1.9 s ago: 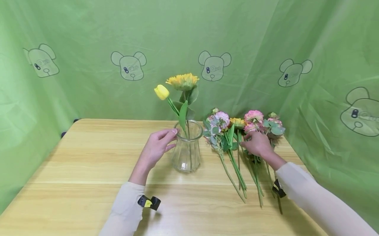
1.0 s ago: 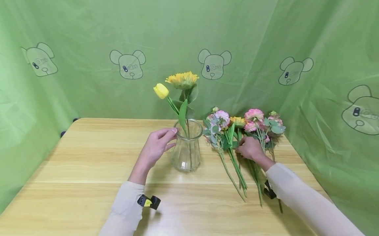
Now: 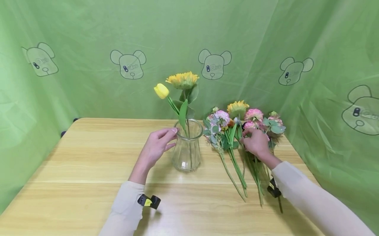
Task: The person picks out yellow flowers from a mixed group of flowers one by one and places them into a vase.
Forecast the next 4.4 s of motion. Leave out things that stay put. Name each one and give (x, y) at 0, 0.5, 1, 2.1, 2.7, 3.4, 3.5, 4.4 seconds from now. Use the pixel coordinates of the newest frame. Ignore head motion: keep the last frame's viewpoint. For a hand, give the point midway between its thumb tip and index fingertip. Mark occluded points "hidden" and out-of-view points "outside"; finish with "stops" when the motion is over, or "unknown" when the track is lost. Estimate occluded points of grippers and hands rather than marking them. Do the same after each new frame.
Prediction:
yellow sunflower: (240, 127) (244, 117) (243, 113) (239, 115) (241, 106) (247, 88) (247, 85) (232, 87)
right hand: (250, 136) (253, 128) (249, 124) (244, 126) (244, 116) (248, 96) (248, 94) (232, 97)

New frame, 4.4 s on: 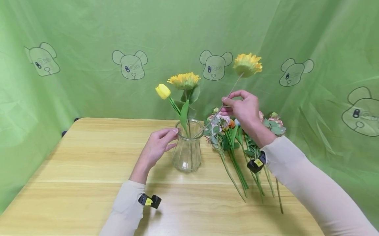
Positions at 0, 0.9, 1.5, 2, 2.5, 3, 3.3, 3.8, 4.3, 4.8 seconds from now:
yellow sunflower: (233, 88) (231, 90) (230, 91) (219, 96) (212, 99) (205, 100) (200, 103) (197, 105) (197, 108) (198, 109)
right hand: (233, 98) (229, 101) (224, 102) (215, 109) (209, 112) (206, 113) (204, 115) (203, 118) stops

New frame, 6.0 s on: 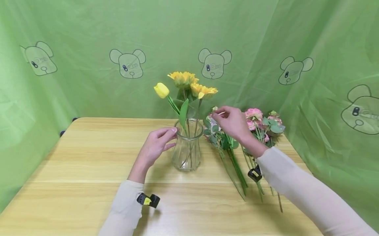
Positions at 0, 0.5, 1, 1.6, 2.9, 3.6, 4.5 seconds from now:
yellow tulip: hidden hidden (232, 142) (232, 143) (234, 144) (239, 135) (230, 123)
right hand: (222, 114) (236, 123) (242, 142) (242, 150) (249, 147) (247, 140) (238, 128)

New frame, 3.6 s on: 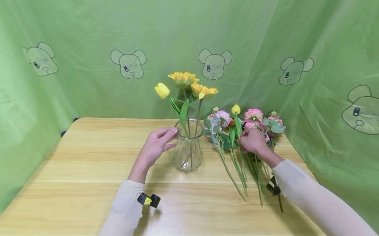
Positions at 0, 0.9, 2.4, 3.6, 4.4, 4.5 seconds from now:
yellow tulip: (239, 136) (231, 123) (243, 99) (224, 100) (213, 111) (213, 111)
right hand: (248, 140) (239, 128) (247, 102) (226, 108) (217, 118) (217, 119)

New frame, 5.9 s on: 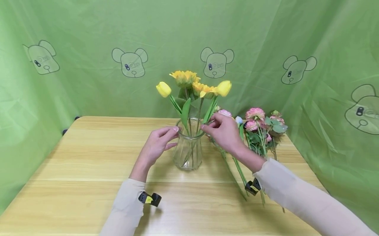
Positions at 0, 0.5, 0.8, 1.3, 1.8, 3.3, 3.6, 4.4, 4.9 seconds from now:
orange-yellow tulip: (236, 160) (236, 160) (236, 160) (236, 160) (236, 160) (233, 145) (234, 144) (237, 140) (233, 133)
right hand: (213, 127) (212, 126) (216, 122) (232, 120) (242, 134) (245, 147) (247, 147) (246, 142) (243, 135)

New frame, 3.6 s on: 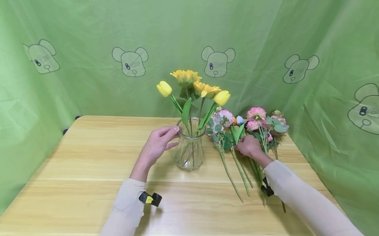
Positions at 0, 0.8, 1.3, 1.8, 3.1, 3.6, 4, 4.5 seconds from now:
orange-yellow tulip: (236, 145) (239, 141) (235, 133) (235, 125) (252, 107) (256, 102) (262, 91) (255, 95)
right hand: (248, 146) (247, 142) (244, 135) (243, 128) (250, 111) (254, 104) (256, 96) (246, 100)

